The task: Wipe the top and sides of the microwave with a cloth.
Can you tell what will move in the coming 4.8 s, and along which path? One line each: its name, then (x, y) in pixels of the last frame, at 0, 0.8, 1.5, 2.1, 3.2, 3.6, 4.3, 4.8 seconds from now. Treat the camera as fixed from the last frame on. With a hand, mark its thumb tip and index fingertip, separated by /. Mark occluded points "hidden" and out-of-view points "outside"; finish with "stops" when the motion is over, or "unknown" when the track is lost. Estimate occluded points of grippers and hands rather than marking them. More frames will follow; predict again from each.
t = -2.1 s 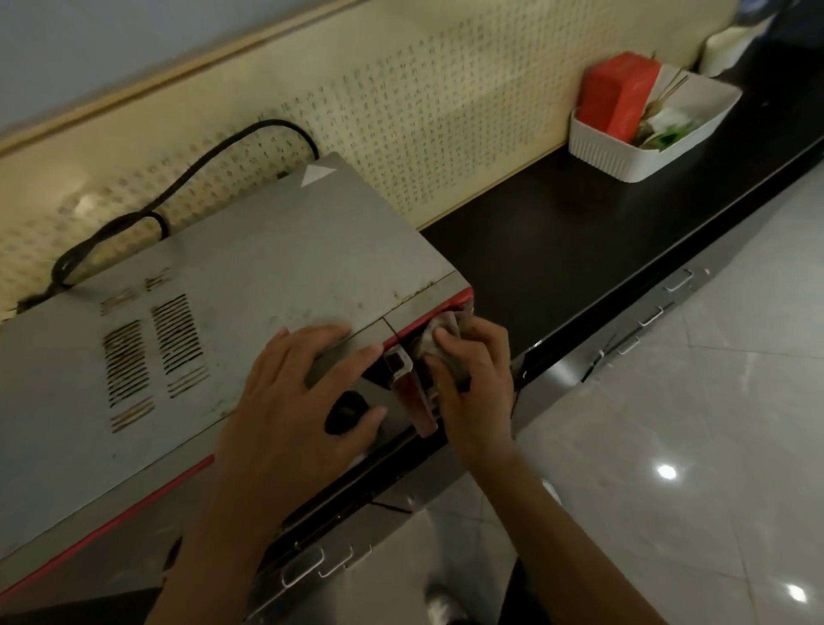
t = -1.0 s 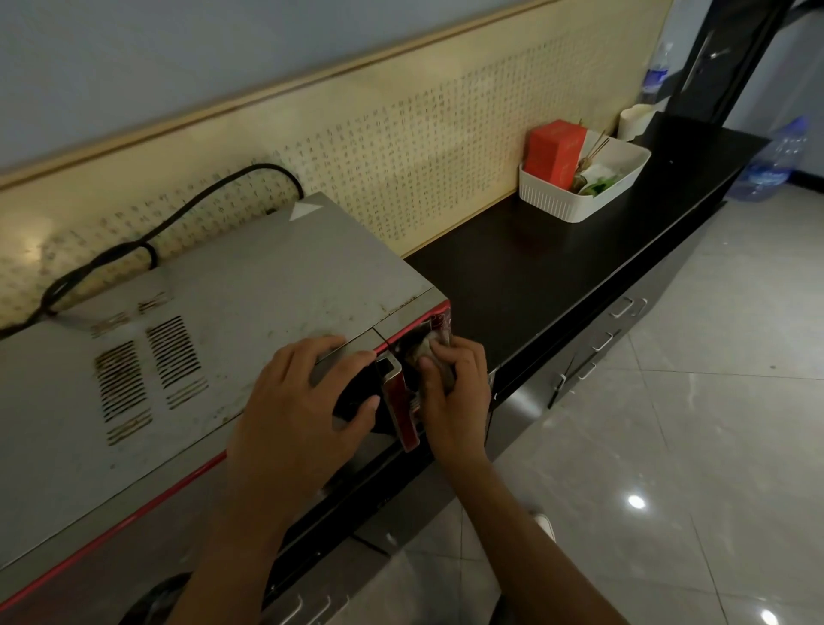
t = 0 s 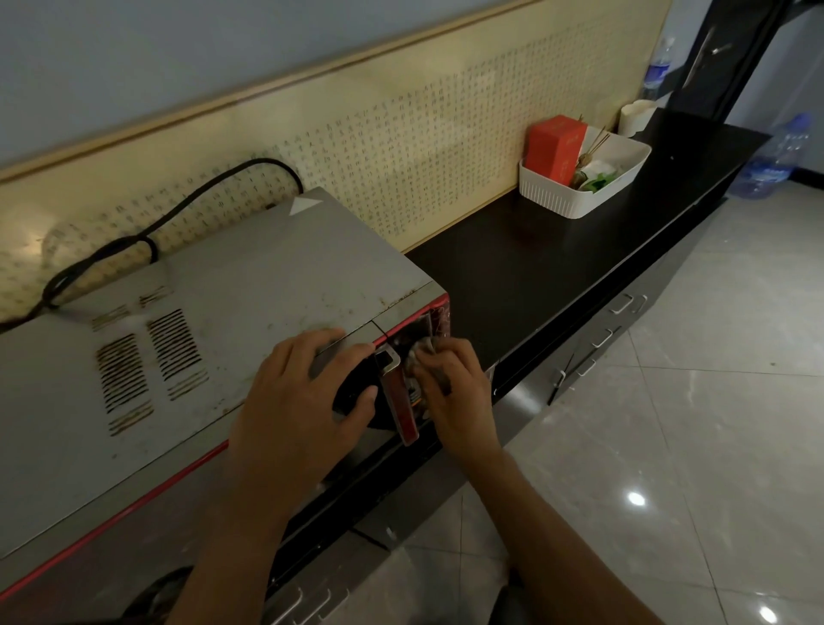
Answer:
grey cleaning cloth: (422, 358) (421, 361) (432, 405) (429, 387) (439, 376) (422, 392) (410, 372) (423, 391)
right hand: (420, 366)/(420, 356) (417, 368)/(418, 362) (430, 409)/(430, 409) (423, 388)/(424, 385) (444, 385)/(444, 376) (427, 393)/(421, 382) (412, 371)/(407, 351) (418, 394)/(419, 369)

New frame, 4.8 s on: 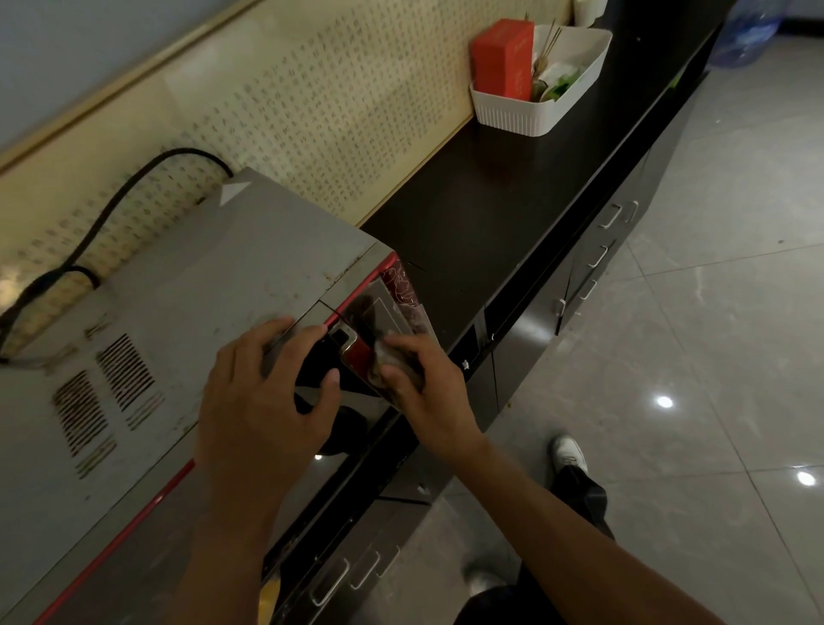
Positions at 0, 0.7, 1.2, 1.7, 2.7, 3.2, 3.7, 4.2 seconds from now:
grey cleaning cloth: (394, 361) (412, 387) (408, 400) (416, 401) (366, 436) (337, 406) (337, 416) (352, 432)
left hand: (326, 373)/(305, 330) (327, 372)/(307, 330) (326, 370)/(305, 333) (318, 367)/(306, 330) (177, 505)/(153, 454) (180, 502)/(156, 449) (177, 497)/(152, 451) (186, 509)/(160, 447)
right hand: (389, 365)/(386, 338) (416, 387)/(412, 380) (409, 403)/(408, 399) (416, 402)/(412, 400) (364, 420)/(368, 408) (327, 421)/(339, 379) (328, 415)/(333, 396) (355, 416)/(357, 411)

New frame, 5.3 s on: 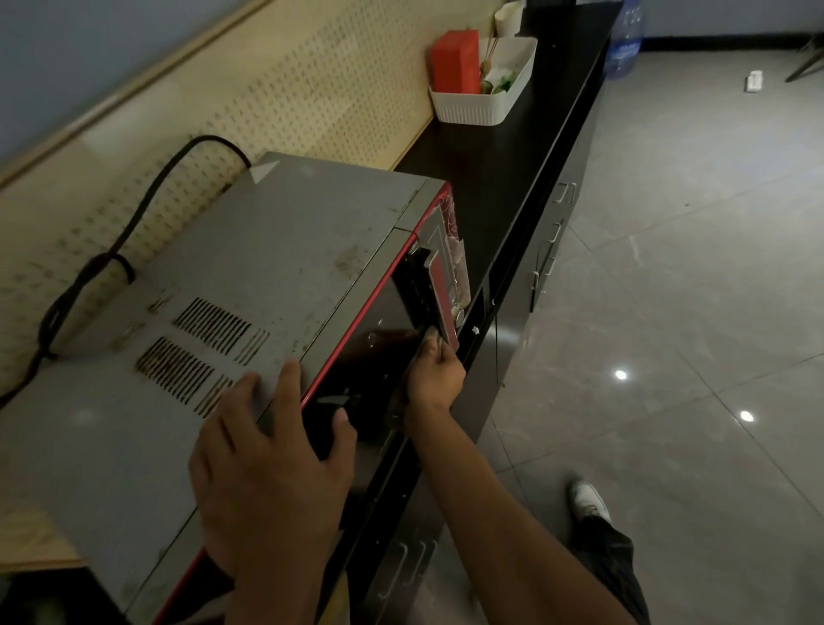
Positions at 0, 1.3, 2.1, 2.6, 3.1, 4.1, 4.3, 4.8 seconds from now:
grey cleaning cloth: (425, 348) (403, 280) (407, 369) (414, 394) (426, 363) (350, 384) (387, 430) (380, 461)
left hand: (331, 415)/(281, 372) (332, 417)/(280, 374) (335, 422)/(281, 371) (328, 413)/(278, 369) (327, 416)/(277, 370) (251, 496)/(250, 431) (243, 510)/(245, 444) (236, 506)/(241, 443)
right hand: (437, 333)/(424, 335) (408, 278)/(401, 278) (404, 371)/(404, 365) (405, 400)/(408, 393) (425, 368)/(430, 361) (351, 399)/(355, 370) (383, 431)/(379, 417) (377, 470)/(380, 458)

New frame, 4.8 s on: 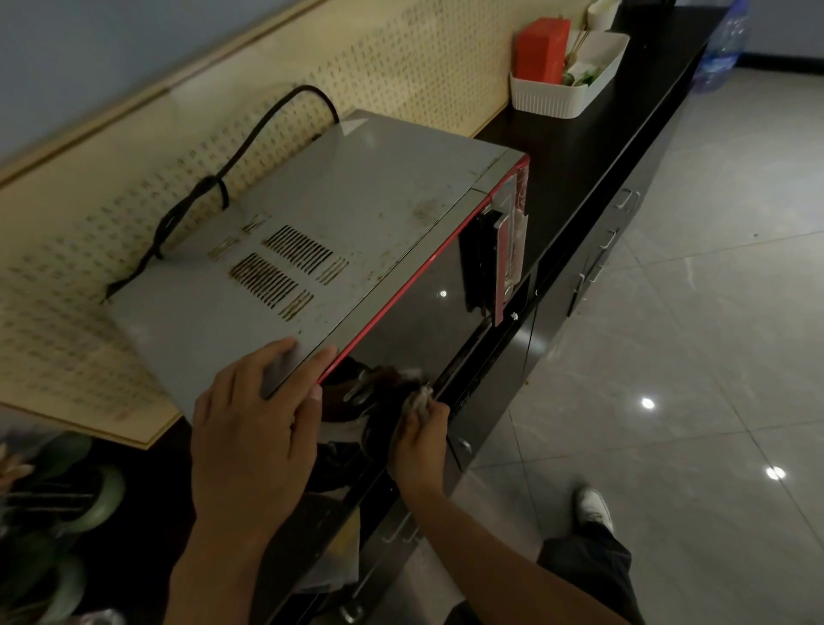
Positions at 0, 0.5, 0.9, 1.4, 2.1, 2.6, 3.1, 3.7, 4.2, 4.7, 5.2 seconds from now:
grey cleaning cloth: (416, 405) (381, 381) (356, 385) (372, 431) (333, 458) (332, 474) (354, 483) (345, 508) (319, 451) (306, 460) (146, 553)
left hand: (309, 392)/(316, 347) (310, 390)/(316, 347) (310, 388)/(314, 343) (303, 388)/(315, 346) (247, 404)/(274, 368) (247, 404)/(274, 369) (242, 402)/(270, 370) (243, 403)/(269, 371) (241, 405)/(263, 369) (241, 407)/(265, 373) (150, 556)/(131, 525)
right hand: (412, 411)/(415, 402) (379, 398)/(381, 370) (354, 400)/(364, 377) (381, 425)/(384, 422) (337, 465)/(332, 441) (332, 473)/(332, 464) (362, 474)/(364, 473) (353, 492)/(361, 489) (319, 450)/(321, 442) (307, 451)/(307, 443) (174, 571)/(146, 551)

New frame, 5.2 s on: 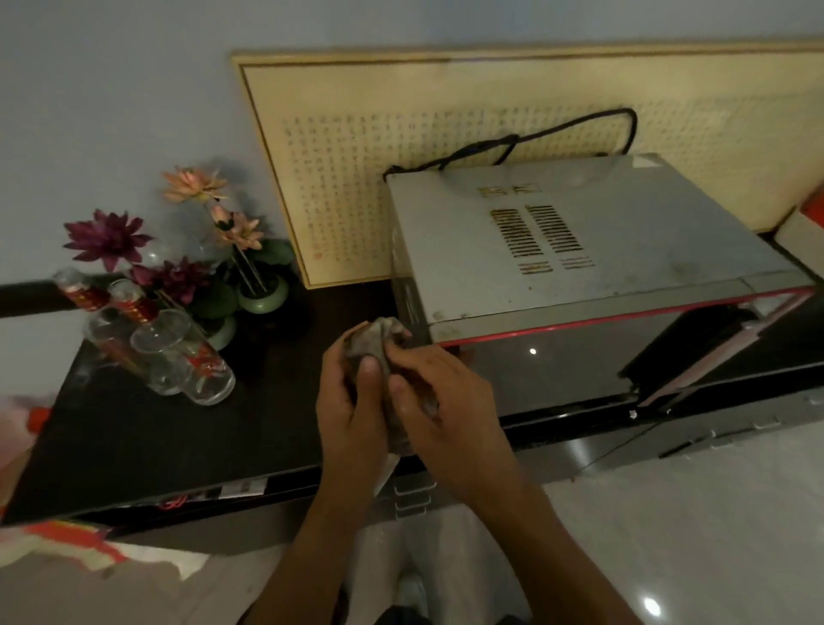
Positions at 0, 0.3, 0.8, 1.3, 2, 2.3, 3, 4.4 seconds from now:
grey cleaning cloth: (377, 350) (377, 370) (402, 378) (403, 394) (403, 396) (403, 358) (407, 357) (389, 280)
left hand: (373, 354)/(371, 327) (369, 357)/(365, 333) (413, 377)/(415, 379) (410, 392)/(406, 373) (410, 386)/(412, 376) (413, 349)/(406, 329) (413, 358)/(411, 340) (396, 276)/(396, 260)
right hand: (394, 374)/(383, 349) (442, 285)/(437, 274) (443, 283)/(445, 273) (443, 283)/(444, 275) (447, 279)/(448, 277) (447, 279)/(448, 277) stops

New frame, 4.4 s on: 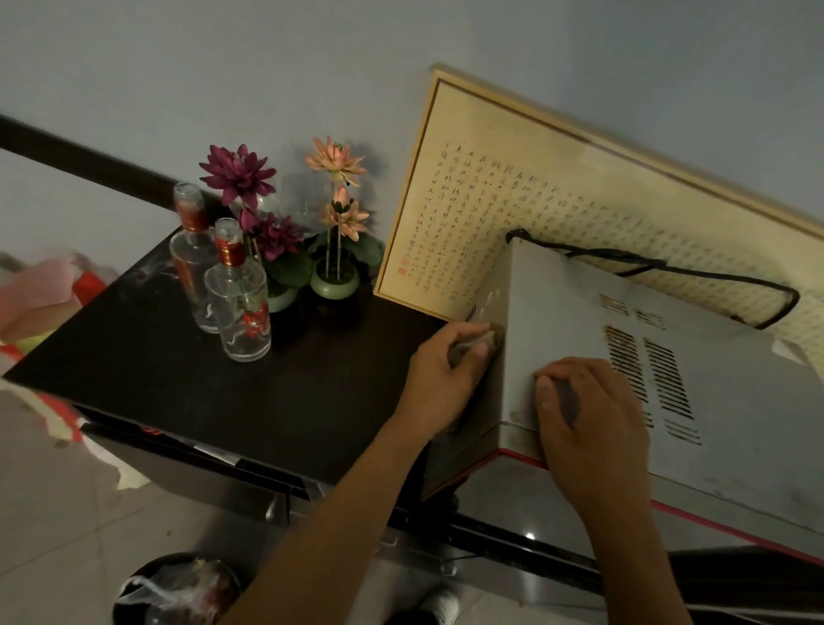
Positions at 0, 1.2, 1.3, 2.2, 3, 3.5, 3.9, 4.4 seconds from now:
grey cleaning cloth: (474, 344) (484, 289) (483, 308) (467, 297) (483, 330) (484, 358) (472, 445) (416, 469)
left hand: (483, 344)/(490, 328) (492, 288)/(495, 281) (488, 313)/(492, 300) (480, 287)/(484, 287) (488, 336)/(494, 314) (488, 362)/(493, 338) (484, 451)/(485, 428) (421, 464)/(428, 463)
right hand: (548, 380)/(545, 379) (542, 385)/(543, 380) (547, 379)/(545, 378) (542, 380)/(542, 375) (541, 384)/(542, 374) (545, 381)/(544, 379) (535, 389)/(542, 380) (494, 377)/(496, 360)

